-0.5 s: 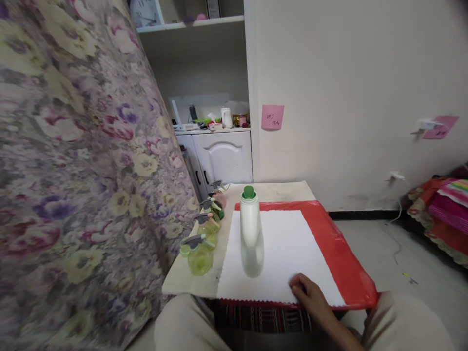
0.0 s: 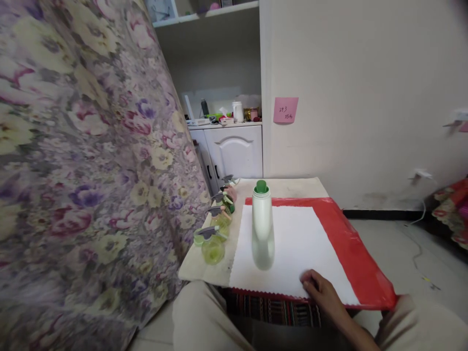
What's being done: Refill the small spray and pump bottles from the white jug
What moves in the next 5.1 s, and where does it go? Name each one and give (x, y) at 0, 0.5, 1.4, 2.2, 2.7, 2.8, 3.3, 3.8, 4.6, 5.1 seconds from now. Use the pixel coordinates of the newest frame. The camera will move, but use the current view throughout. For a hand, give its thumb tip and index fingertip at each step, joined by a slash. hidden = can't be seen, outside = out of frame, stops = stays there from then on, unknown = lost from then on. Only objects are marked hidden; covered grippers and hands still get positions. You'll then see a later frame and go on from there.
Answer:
round translucent green spray bottle: (213, 251) (213, 251) (214, 252) (281, 306) (297, 297) (300, 295) (302, 297) (307, 296) (298, 303) (307, 291)
grey spray head with pale green trigger and tube: (208, 233) (208, 233) (203, 236) (269, 257) (285, 248) (285, 247) (289, 248) (289, 251) (255, 236) (219, 233)
right hand: (305, 282)/(304, 284) (305, 283)/(304, 284) (303, 282)/(303, 285) (299, 349)/(273, 277) unknown

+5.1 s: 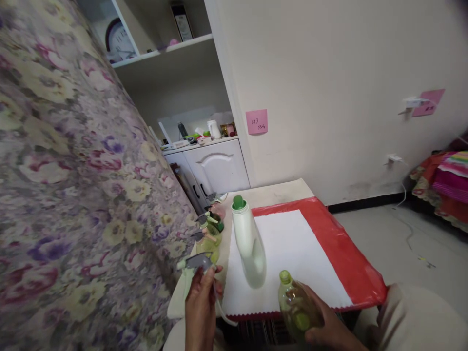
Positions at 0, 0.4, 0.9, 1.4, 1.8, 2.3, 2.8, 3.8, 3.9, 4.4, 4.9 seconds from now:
white detergent jug with green spout: (249, 243) (249, 243) (249, 243) (249, 243) (249, 243) (249, 243) (242, 239) (270, 214) (295, 216) (369, 240) (370, 251)
round translucent green spray bottle: (298, 307) (310, 280) (308, 281) (304, 267) (303, 261) (293, 259) (293, 259) (293, 259) (293, 259) (293, 259) (297, 255)
grey spray head with pale green trigger and tube: (198, 263) (224, 266) (224, 260) (228, 266) stops
left hand: (215, 267)/(212, 265) (233, 274)/(231, 276) (227, 268)/(223, 267) (229, 270)/(224, 274) (229, 275)/(223, 267) (242, 278)/(242, 266) (242, 278)/(242, 269) (241, 285)/(247, 273) (242, 284)/(247, 273) (247, 280)/(251, 275) (298, 249)/(294, 236)
right hand: (313, 343)/(292, 283) (313, 301)/(309, 265) (308, 298)/(311, 265) (304, 280)/(308, 253) (301, 275)/(306, 249) (307, 271)/(310, 253) (237, 265)/(240, 258) (288, 217)/(296, 241) (323, 215)/(334, 242) (385, 228)/(424, 254) (367, 242)/(374, 252)

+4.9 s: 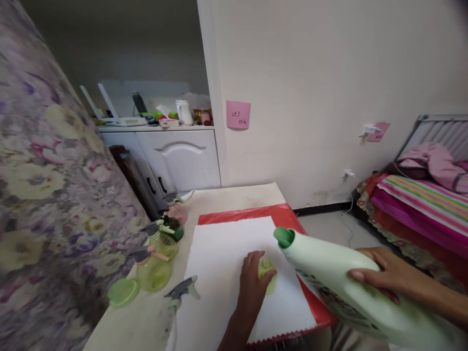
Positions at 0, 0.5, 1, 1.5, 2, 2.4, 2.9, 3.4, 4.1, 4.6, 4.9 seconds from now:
white detergent jug with green spout: (351, 286) (342, 287) (338, 289) (336, 284) (335, 282) (335, 279) stops
round translucent green spray bottle: (268, 276) (253, 280) stops
left hand: (271, 271)/(267, 255) (256, 274)/(254, 263) (256, 271)/(257, 264) stops
right hand: (350, 276)/(351, 282) (328, 283)/(337, 286) (317, 285)/(329, 287) (313, 282)/(323, 283) (311, 280)/(320, 280) (309, 277)/(319, 275) (310, 276)/(320, 276) stops

